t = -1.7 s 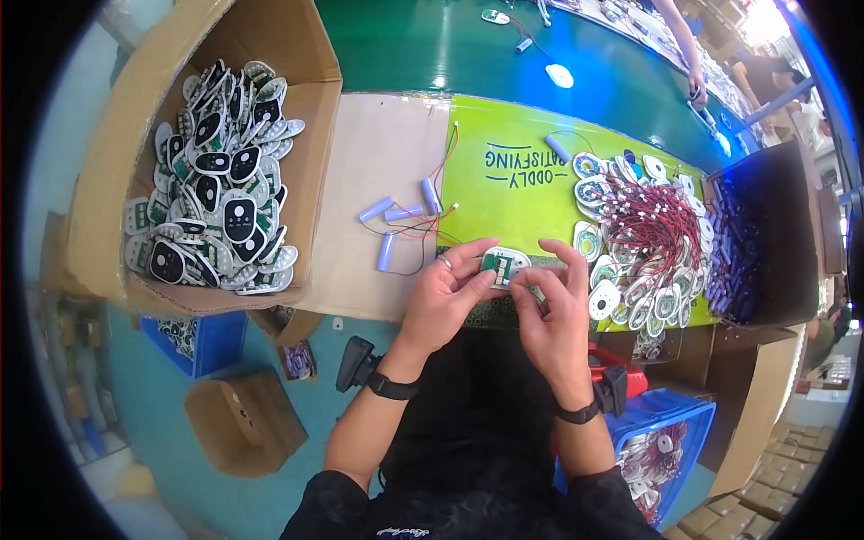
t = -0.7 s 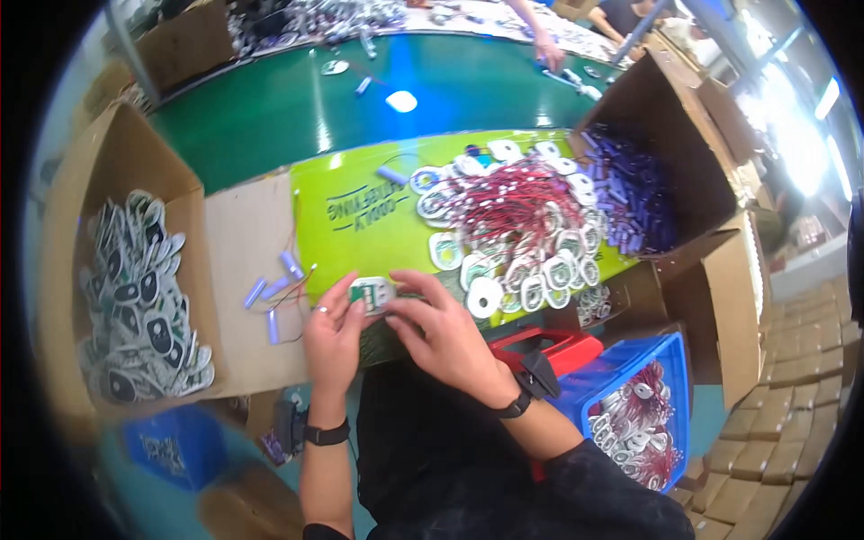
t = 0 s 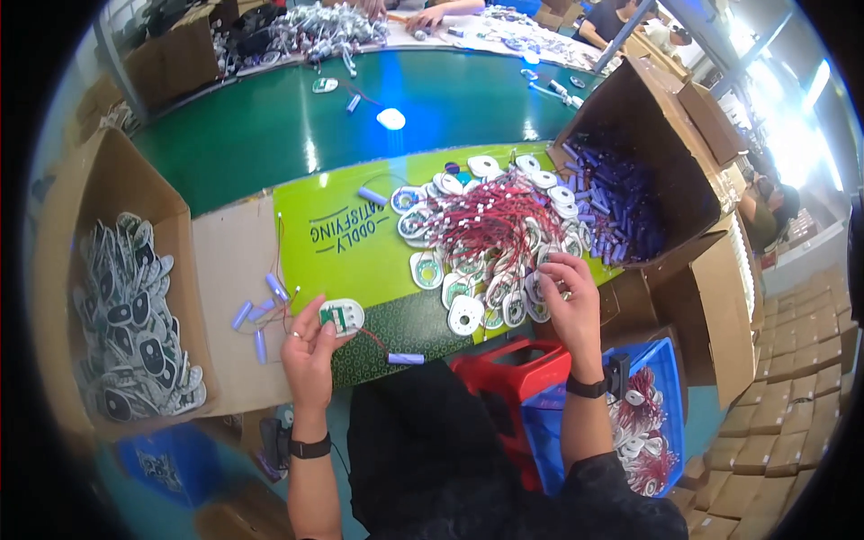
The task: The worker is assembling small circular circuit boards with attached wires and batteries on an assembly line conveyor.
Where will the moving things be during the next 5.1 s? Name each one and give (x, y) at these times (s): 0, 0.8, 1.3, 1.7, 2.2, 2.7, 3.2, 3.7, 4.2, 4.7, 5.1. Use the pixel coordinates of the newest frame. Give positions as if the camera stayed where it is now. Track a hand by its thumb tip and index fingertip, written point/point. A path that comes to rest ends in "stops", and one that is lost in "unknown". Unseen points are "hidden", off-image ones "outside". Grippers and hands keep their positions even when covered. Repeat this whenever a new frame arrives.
white oval circuit board: (342, 317) (343, 317) (339, 320) (332, 320) (343, 345) (361, 359) (365, 356) (351, 344) (344, 344) (343, 345) (350, 349)
purple battery with wire: (405, 359) (405, 359) (405, 359) (405, 359) (411, 374) (384, 382) (392, 377) (392, 380) stops
white LED module with red wire: hidden hidden hidden (539, 151) (408, 422) (410, 406) (413, 390) (416, 384) (410, 384) (409, 384) (418, 391)
left hand: (329, 325)/(321, 297) (330, 330)/(322, 303) (331, 329)/(324, 302) (332, 325)/(330, 305) (363, 353)/(370, 345) (376, 356)/(382, 355) (382, 356)/(387, 355) (362, 341)/(360, 317) stops
right hand: (544, 279)/(543, 269) (517, 175)/(496, 169) (500, 148)/(497, 146) (601, 74)/(592, 78) (417, 365)/(421, 361) (414, 373)/(415, 364) (401, 361)/(400, 353) (398, 336)/(395, 327) (389, 337)/(384, 330) (385, 333)/(382, 327) (381, 332)/(378, 325)

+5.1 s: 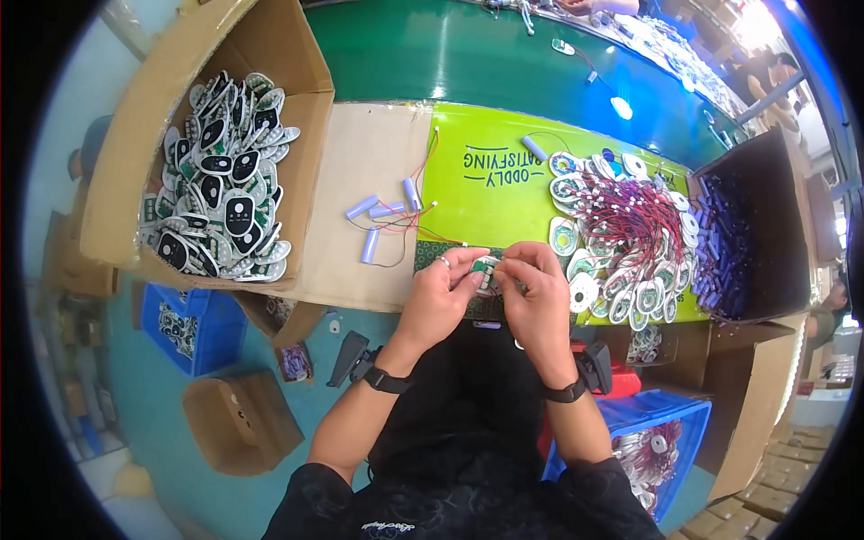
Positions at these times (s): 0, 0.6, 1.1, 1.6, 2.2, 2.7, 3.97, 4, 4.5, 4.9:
white oval circuit board: (487, 274) (560, 211) (513, 96) (481, 61) (444, 27) (408, 23) (447, 14) stops
purple battery with wire: (486, 325) (513, 250) (492, 168) (478, 136) (454, 88) (433, 58) (485, 38) stops
white LED module with red wire: (518, 343) (514, 350) (527, 276) (523, 233) (477, 139) (462, 84) (517, 63) stops
purple battery with wire: (412, 196) (412, 196) (412, 196) (412, 196) (412, 196) (412, 196) hidden hidden hidden (505, 298)
left hand: (481, 274)/(485, 254) (518, 209)/(528, 170) (483, 92)/(492, 71) (463, 55)/(470, 42) (437, 22)/(438, 15) (400, 19)/(394, 17) (471, 183)/(464, 179) (482, 196)/(475, 190) (382, 139)/(373, 130) (288, 136)/(281, 144)
right hand: (503, 273)/(504, 265) (516, 287)/(508, 282) (491, 269)/(504, 221) (513, 219)/(509, 202) (510, 268)/(511, 244) (497, 282)/(500, 253) (518, 235)/(525, 207) (520, 226)/(531, 194) (539, 228)/(514, 225) (529, 231)/(502, 230)

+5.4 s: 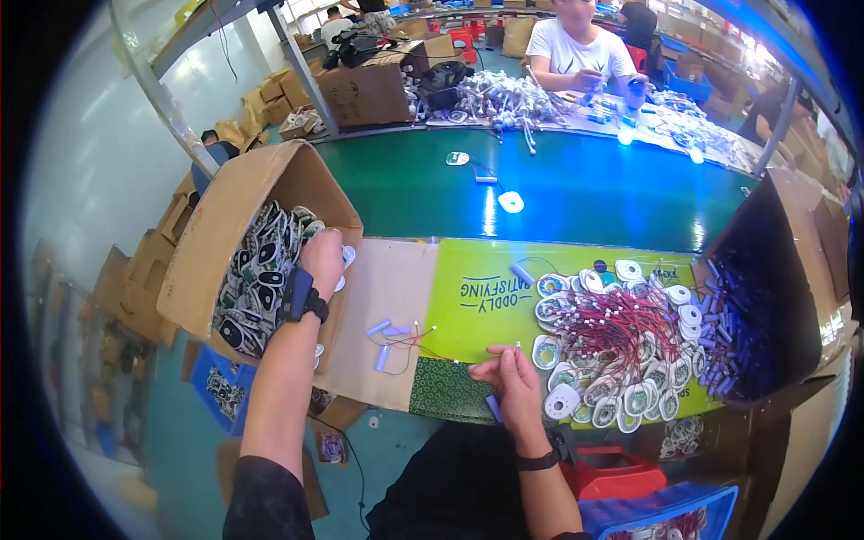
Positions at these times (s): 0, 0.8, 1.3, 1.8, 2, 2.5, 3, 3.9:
purple battery with wire: (495, 409) (501, 406) (491, 419) (475, 425) (469, 428) (483, 426) (496, 424) hidden
white oval circuit board: hidden (387, 276) (435, 345) (436, 360) (438, 368) (448, 374) (472, 367) (483, 361)
left hand: (333, 252)/(334, 251) (398, 282)/(387, 264) (448, 355)/(443, 324) (465, 376)/(463, 366) (455, 377)/(460, 368) (457, 386)/(459, 376) (462, 363)/(463, 335) (472, 364)/(478, 340)
right hand: (509, 353)/(490, 351) (521, 344)/(504, 343) (486, 364)/(477, 369) (468, 391)/(465, 378) (462, 391)/(464, 374) (470, 392)/(470, 382) (491, 394)/(492, 389) (494, 380)/(495, 372)

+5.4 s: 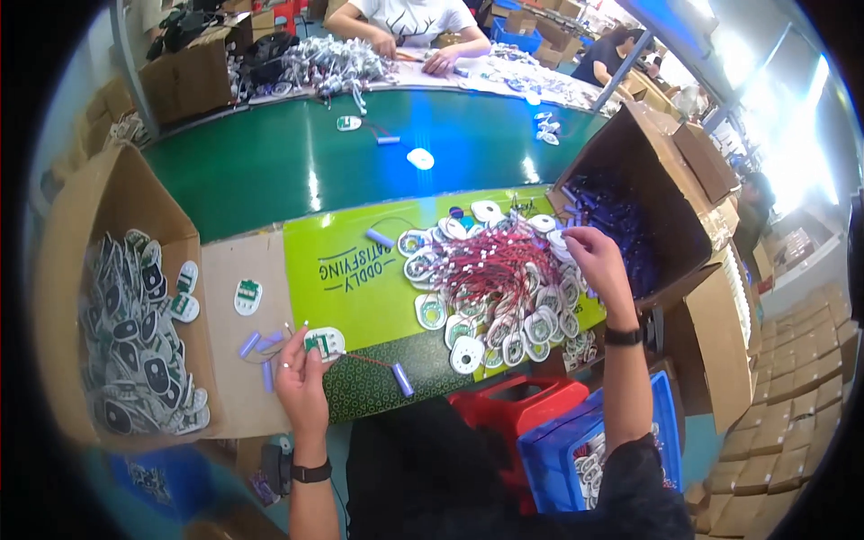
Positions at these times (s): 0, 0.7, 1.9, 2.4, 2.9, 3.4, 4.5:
white LED module with red wire: (541, 224) (574, 197) (573, 198) (557, 211) hidden hidden hidden
left hand: (313, 351)/(305, 328) (316, 357)/(307, 334) (323, 356)/(331, 342) (318, 360)/(323, 345) (318, 359)/(323, 344) (319, 358)/(325, 344) (324, 359)/(330, 346)
right hand: (572, 242)/(569, 233) (578, 194)/(575, 182) (578, 200)/(579, 193) (536, 240)/(534, 230) (556, 207)/(555, 204) (519, 226)/(517, 219) (643, 75)/(633, 70)

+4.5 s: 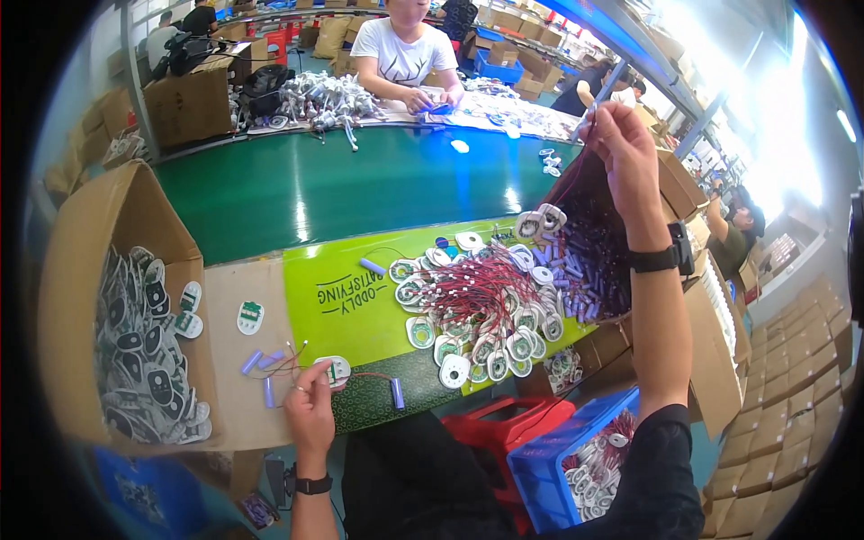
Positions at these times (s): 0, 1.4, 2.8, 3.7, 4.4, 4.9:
white oval circuit board: (332, 371) (311, 372) (325, 376) (343, 378) stops
white LED module with red wire: (529, 224) (281, 325) stops
white LED module with red wire: (551, 217) (358, 277) stops
left hand: (322, 375)/(328, 363) (335, 373)/(341, 360) (329, 373)/(337, 359) (352, 380)/(350, 358) stops
right hand: (603, 114)/(595, 109) (377, 260)/(366, 250) (392, 362)/(394, 361) (384, 377)/(385, 372) (372, 376)/(370, 369) (369, 370)/(367, 367)

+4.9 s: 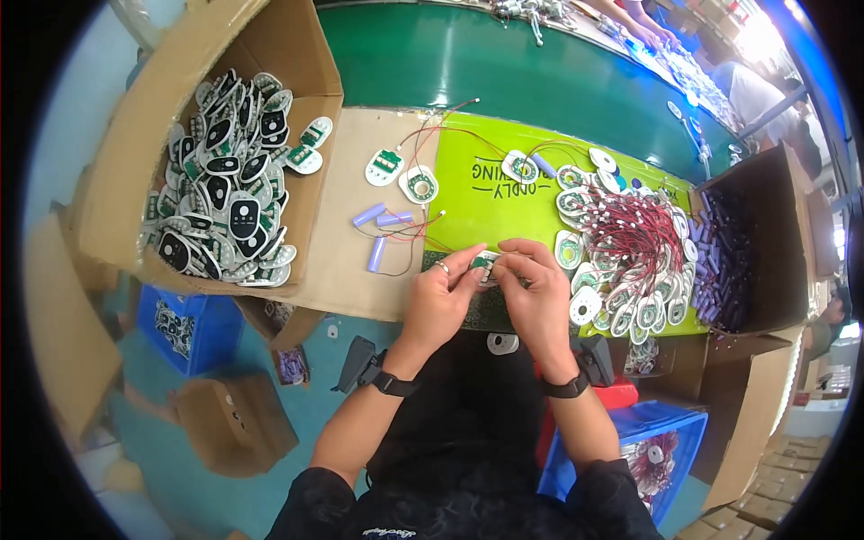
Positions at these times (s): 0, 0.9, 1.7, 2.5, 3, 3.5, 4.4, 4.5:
purple battery with wire: hidden (614, 334) (498, 64) (498, 48) stops
white oval circuit board: (486, 267) (694, 243) (477, 13) (447, 29) stops
white oval circuit board: (383, 167) (383, 167) (383, 167) (383, 167) (379, 174) (445, 158) (458, 254) (458, 253)
white LED module with red wire: (502, 343) (507, 321) (555, 97) (543, 66) stops
left hand: (481, 268)/(485, 247) (563, 185)/(556, 138) (467, 16)/(463, 11) (431, 67)/(426, 60) (388, 170)/(375, 150) (428, 146)/(428, 144) (466, 256)/(463, 240) (466, 256)/(463, 239)
right hand: (501, 269)/(500, 264) (458, 303)/(489, 264) (566, 105)/(571, 103) (480, 333)/(472, 317) (478, 297)/(474, 286) (485, 294)/(481, 286) (462, 132)/(465, 123) (460, 132)/(466, 122)

